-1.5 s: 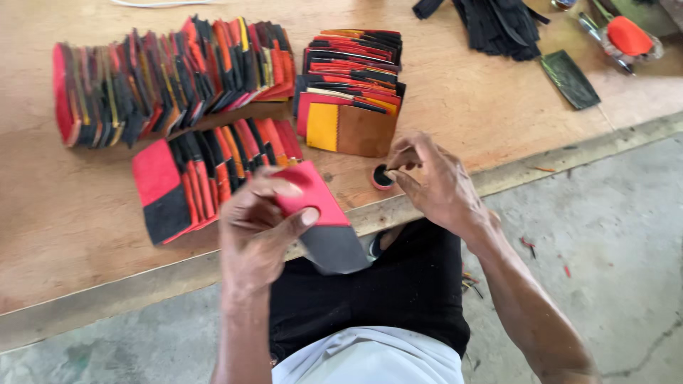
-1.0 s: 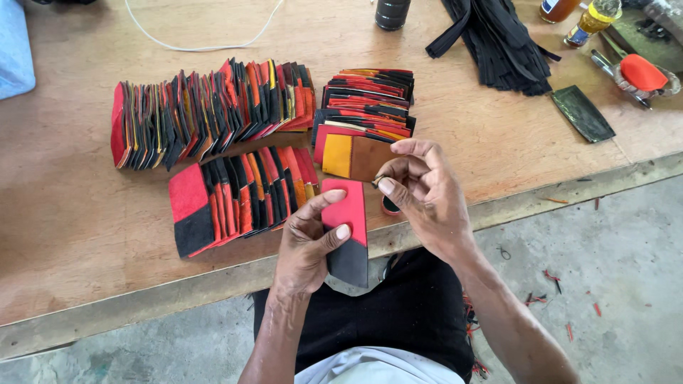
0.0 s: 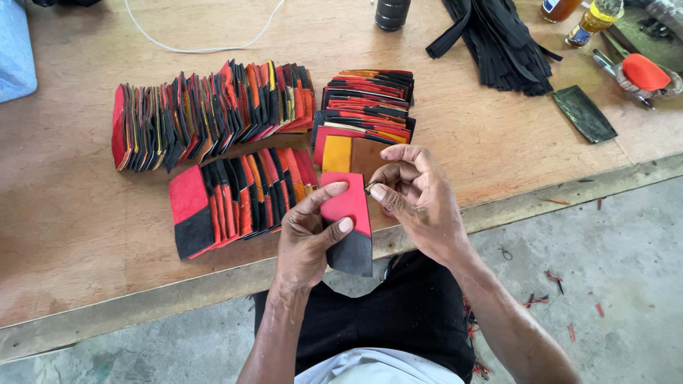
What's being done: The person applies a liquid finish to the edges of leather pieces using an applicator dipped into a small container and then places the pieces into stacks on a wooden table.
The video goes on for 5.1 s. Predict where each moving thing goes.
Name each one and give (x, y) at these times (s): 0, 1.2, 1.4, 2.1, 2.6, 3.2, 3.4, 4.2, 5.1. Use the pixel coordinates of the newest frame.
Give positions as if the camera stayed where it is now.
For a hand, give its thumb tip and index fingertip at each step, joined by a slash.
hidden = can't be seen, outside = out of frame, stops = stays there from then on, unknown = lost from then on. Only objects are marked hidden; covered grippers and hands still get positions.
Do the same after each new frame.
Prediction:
small applicator stick: (369, 188) (366, 220) (364, 228) (394, 200) (396, 199) (405, 201) (408, 197) (399, 178) (381, 169)
red and black leather piece with diagonal seam: (348, 223) (333, 176) (322, 168) (169, 218) (182, 216) stops
yellow and brown leather piece: (355, 156) (355, 156) (355, 156) (355, 156) (355, 156) (355, 156) (355, 156) (325, 170) (348, 220)
left hand: (352, 223)/(345, 188) (337, 175)/(319, 137) (324, 169)/(283, 122) (164, 255)/(167, 232) (138, 254)/(181, 226) (349, 170)/(319, 151) (347, 168)/(319, 149) (310, 148)/(288, 138) (352, 212)/(344, 180)
right hand: (374, 188)/(385, 155) (370, 221)/(380, 187) (368, 233)/(377, 197) (399, 205)/(412, 171) (401, 203)/(414, 170) (408, 204)/(421, 173) (411, 199)/(425, 169) (405, 181)/(424, 146) (383, 172)/(400, 138)

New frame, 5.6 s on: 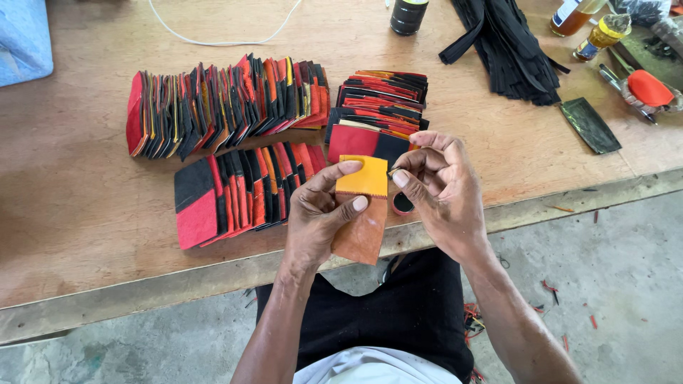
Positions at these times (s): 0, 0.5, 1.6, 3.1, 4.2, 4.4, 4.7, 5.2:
small applicator stick: (392, 172) (383, 183) (366, 225) (409, 199) (410, 200) (411, 200) (410, 199) (418, 186)
yellow and brown leather piece: (361, 209) (355, 194) (342, 160) (154, 214) (195, 202) stops
red and black leather piece with straight seam: (368, 146) (368, 146) (368, 146) (368, 146) (368, 146) (376, 153) (345, 133) (366, 193)
left hand: (365, 202)/(359, 165) (359, 188)/(347, 149) (340, 153)/(323, 120) (157, 215)/(156, 204) (354, 167)/(322, 118) (351, 166)/(328, 134) (329, 120)/(320, 111) (352, 192)/(344, 160)
right hand: (396, 174)/(414, 140) (388, 187)/(404, 154) (369, 229)/(384, 193) (413, 203)/(432, 173) (417, 202)/(415, 177) (415, 203)/(416, 177) (416, 203)/(414, 176) (417, 190)/(436, 161)

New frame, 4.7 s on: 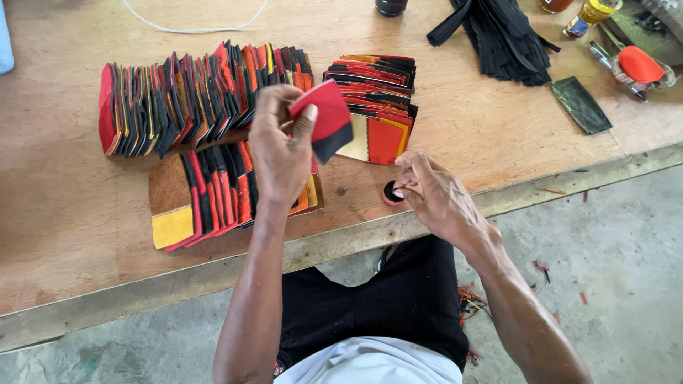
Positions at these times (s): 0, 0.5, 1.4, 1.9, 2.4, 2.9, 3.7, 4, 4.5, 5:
small applicator stick: (399, 188) (407, 174) (398, 160) (391, 172) (381, 190) (376, 212) (408, 179) (415, 185) (416, 181) (408, 183)
red and black leather piece with straight seam: (324, 121) (343, 186) (366, 210) (361, 197) (354, 173) (344, 165) (218, 212) (122, 208) (148, 201) (173, 205)
left hand: (313, 108)/(303, 99) (337, 182)/(328, 150) (368, 206)/(370, 169) (365, 192)/(363, 156) (355, 166)/(349, 131) (342, 156)/(333, 122) (251, 215)/(222, 195) (133, 215)/(117, 219) (141, 239)/(158, 197) (196, 186)/(205, 168)
right hand: (405, 192)/(403, 164) (405, 178)/(424, 148) (402, 163)/(420, 131) (395, 175)/(410, 143) (385, 193)/(400, 159) (376, 216)/(391, 184) (414, 180)/(435, 149) (421, 189)/(439, 161) (422, 186)/(439, 159) (414, 185)/(424, 161)

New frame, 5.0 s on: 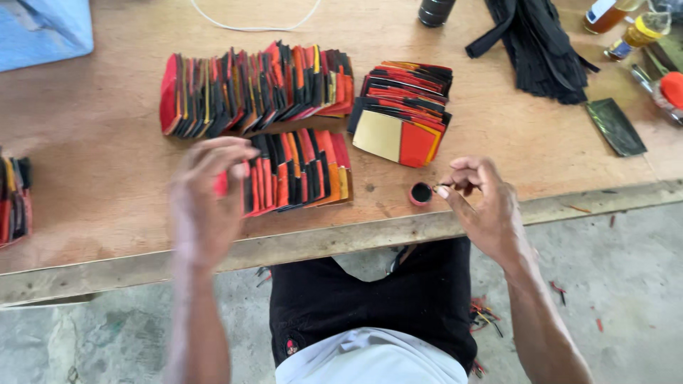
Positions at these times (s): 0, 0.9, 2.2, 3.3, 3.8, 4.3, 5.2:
small applicator stick: (440, 187) (425, 191) (435, 174) (423, 187) (417, 200) (412, 218) (433, 206)
cream and orange leather piece: (394, 139) (366, 118) (391, 218) (391, 206) (388, 189) (381, 175) (256, 175)
left hand: (239, 172)/(249, 155) (359, 115)/(338, 103) (402, 211)/(403, 180) (403, 208)/(400, 168) (403, 193)/(394, 149) (393, 175)/(381, 135) (250, 205)/(243, 196)
right hand: (445, 189)/(458, 166) (430, 197)/(429, 171) (440, 177)/(460, 148) (429, 189)/(443, 161) (422, 200)/(435, 172) (416, 219)/(430, 193) (438, 209)/(456, 181)

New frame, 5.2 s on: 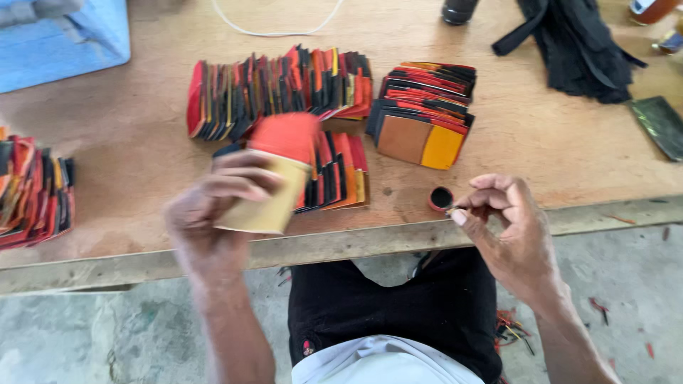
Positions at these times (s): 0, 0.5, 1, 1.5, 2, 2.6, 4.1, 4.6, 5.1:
small applicator stick: (451, 209) (446, 209) (447, 205) (456, 203) (465, 203) (451, 179) (424, 187) (418, 203) (411, 216)
cream and orange leather piece: (272, 174) (197, 178) (229, 189) stops
brown and yellow leather piece: (419, 143) (419, 143) (419, 143) (419, 143) (425, 150) (378, 206) (395, 213) (391, 199) (381, 182)
left hand: (266, 203)/(260, 194) (202, 202)/(203, 192) (190, 215)/(226, 192) (395, 172)/(393, 129) (395, 144)/(385, 129) (378, 199)/(370, 166) (403, 211)/(402, 177) (401, 201)/(394, 160) (391, 181)/(379, 144)
right hand: (457, 213)/(476, 184) (451, 212)/(469, 185) (451, 208)/(469, 181) (460, 207)/(480, 181) (468, 207)/(488, 181) (454, 182)/(480, 153) (428, 191)/(444, 162) (423, 204)/(436, 174) (414, 219)/(428, 186)

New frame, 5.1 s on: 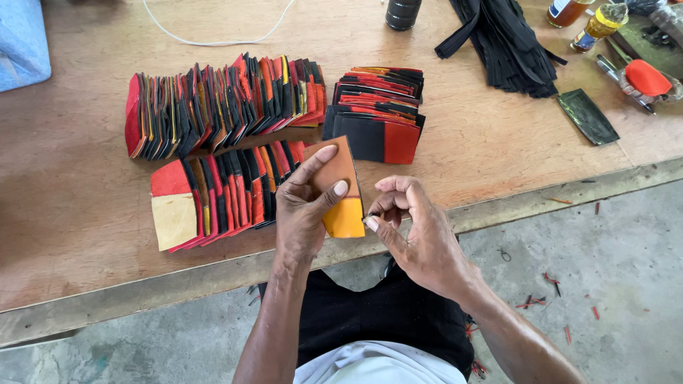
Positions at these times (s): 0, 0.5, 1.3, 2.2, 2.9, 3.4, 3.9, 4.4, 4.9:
small applicator stick: (367, 219) (363, 239) (387, 203) (374, 209) (395, 218) (403, 207) (412, 194) stops
brown and yellow leather piece: (336, 188) (331, 184) (347, 214) (350, 196) (152, 197) (146, 198) (169, 211) stops
left hand: (345, 185)/(330, 150) (334, 180)/(325, 146) (348, 209)/(349, 172) (356, 195)/(352, 155) (162, 192)/(157, 192) (141, 233)/(142, 220) (126, 250)/(170, 216) (366, 155)/(347, 122) (354, 126)/(331, 108)
right hand: (370, 222)/(381, 188) (366, 245)/(377, 207) (391, 206)/(409, 174) (378, 211)/(393, 180) (401, 220)/(412, 193) (409, 211)/(422, 183) (416, 198)/(428, 172) (415, 200)/(414, 174) (416, 202)/(413, 176)

